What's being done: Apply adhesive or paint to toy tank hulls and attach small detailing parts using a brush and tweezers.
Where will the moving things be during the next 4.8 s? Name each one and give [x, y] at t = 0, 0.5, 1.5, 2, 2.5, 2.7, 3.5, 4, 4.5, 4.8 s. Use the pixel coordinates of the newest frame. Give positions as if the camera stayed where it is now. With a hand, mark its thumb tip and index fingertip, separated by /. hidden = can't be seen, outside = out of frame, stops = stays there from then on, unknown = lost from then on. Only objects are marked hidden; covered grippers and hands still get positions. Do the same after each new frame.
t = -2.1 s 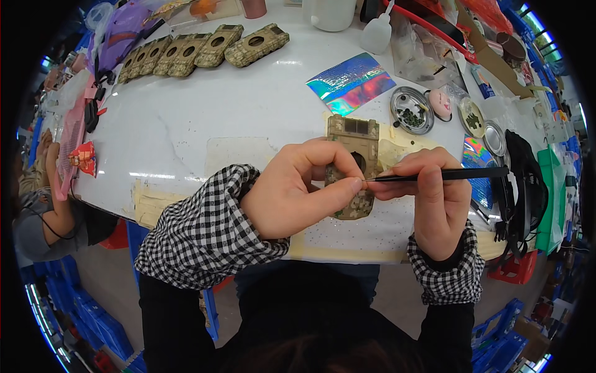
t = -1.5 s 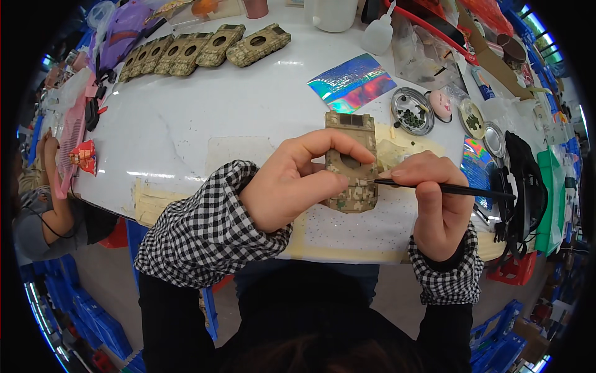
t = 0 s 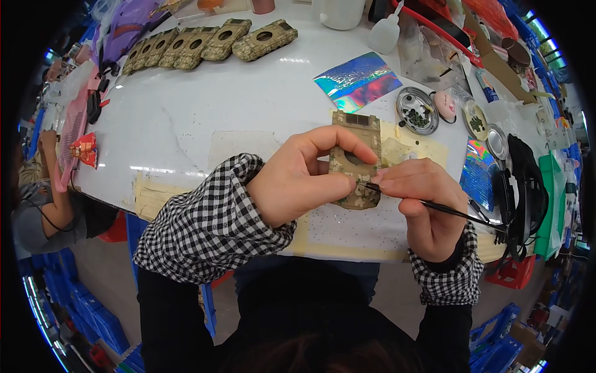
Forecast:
black tweezers: [436, 205] [436, 204] [441, 199] [438, 206] [436, 207] [436, 204] [438, 199] [437, 198] [441, 197] [443, 195]
right hand: [385, 208]/[388, 186] [390, 207]/[391, 185] [403, 205]/[396, 180] [391, 210]/[389, 183] [388, 208]/[388, 183] [390, 204]/[391, 183] [399, 199]/[392, 179] [397, 199]/[392, 180] [408, 197]/[395, 177] [418, 197]/[398, 175]

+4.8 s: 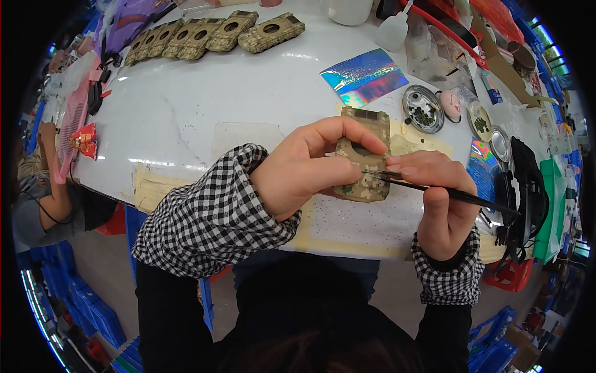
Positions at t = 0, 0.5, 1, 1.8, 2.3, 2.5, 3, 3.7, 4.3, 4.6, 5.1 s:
camouflage toy tank hull: [363, 155] [362, 156] [359, 138] [346, 128] [344, 118] [351, 123] [355, 119] [373, 143] [376, 146] [375, 146] [367, 138]
black tweezers: [450, 193] [450, 195] [475, 198] [467, 190] [454, 184] [455, 187] [447, 186] [475, 194] [461, 188] [469, 188] [449, 183]
small glue applicator stick: hidden hidden [426, 160] [426, 160] [426, 160] [426, 160] [424, 160] [445, 162] [428, 160] [437, 161] [429, 154]
left hand: [357, 173]/[376, 149] [356, 173]/[375, 150] [341, 125]/[370, 110] [340, 120]/[360, 100] [334, 105]/[350, 85] [339, 107]/[355, 89] [347, 92]/[367, 93] [364, 121]/[382, 114] [367, 124]/[383, 118] [367, 123]/[382, 116] [362, 115]/[376, 109]
right hand: [424, 194]/[405, 171] [423, 197]/[406, 174] [458, 167]/[460, 156] [451, 161]/[452, 157] [432, 162]/[440, 150] [430, 163]/[441, 151] [424, 163]/[435, 153] [442, 166]/[451, 151] [429, 159]/[436, 153] [451, 157]/[447, 152] [431, 155]/[442, 146]

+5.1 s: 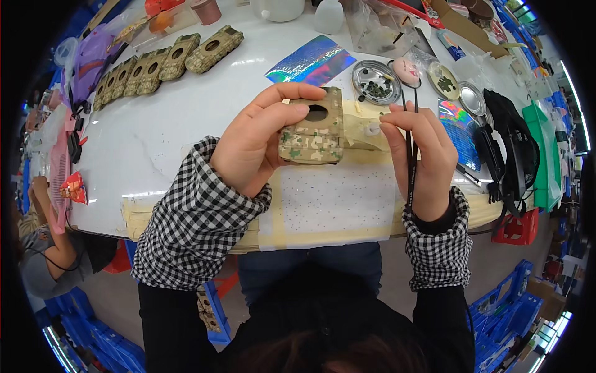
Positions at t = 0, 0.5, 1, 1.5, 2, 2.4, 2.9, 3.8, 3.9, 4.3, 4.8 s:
black tweezers: [412, 149] [437, 199] [435, 185] [434, 184] [434, 184] [433, 184] [434, 184] [425, 148] [434, 155] [435, 185] [401, 179]
right hand: [386, 125]/[394, 114] [414, 200]/[417, 178] [416, 181]/[411, 181] [414, 180]/[408, 181] [414, 180]/[408, 181] [414, 180]/[408, 180] [415, 181]/[409, 183] [412, 146]/[396, 135] [420, 155]/[405, 142] [417, 183]/[410, 178] [373, 180]/[371, 177]

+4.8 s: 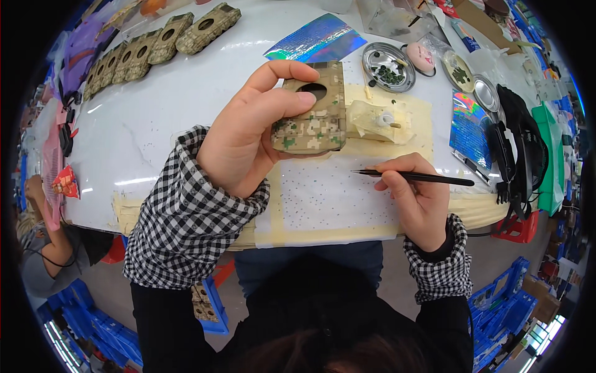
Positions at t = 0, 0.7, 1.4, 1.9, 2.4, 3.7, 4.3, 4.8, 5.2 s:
black tweezers: [414, 175] [414, 173] [415, 172] [415, 170] [415, 172] [449, 130] [444, 137] [438, 146] [439, 146]
right hand: [384, 175]/[381, 171] [383, 171]/[381, 170] [386, 169]/[382, 170] [387, 169]/[384, 168] [384, 171]/[382, 170] [393, 131]/[385, 116] [378, 139]/[376, 122] [370, 146]/[373, 124] [375, 147]/[377, 125]

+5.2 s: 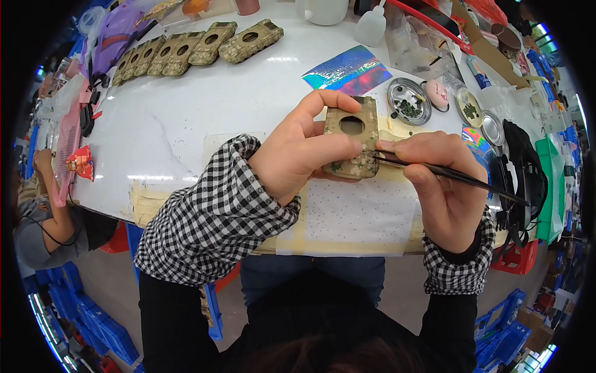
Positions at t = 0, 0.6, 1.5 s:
black tweezers: [449, 173] [457, 164] [448, 171]
right hand: [398, 170]/[401, 153] [417, 162]/[412, 146] [400, 168]/[401, 148]

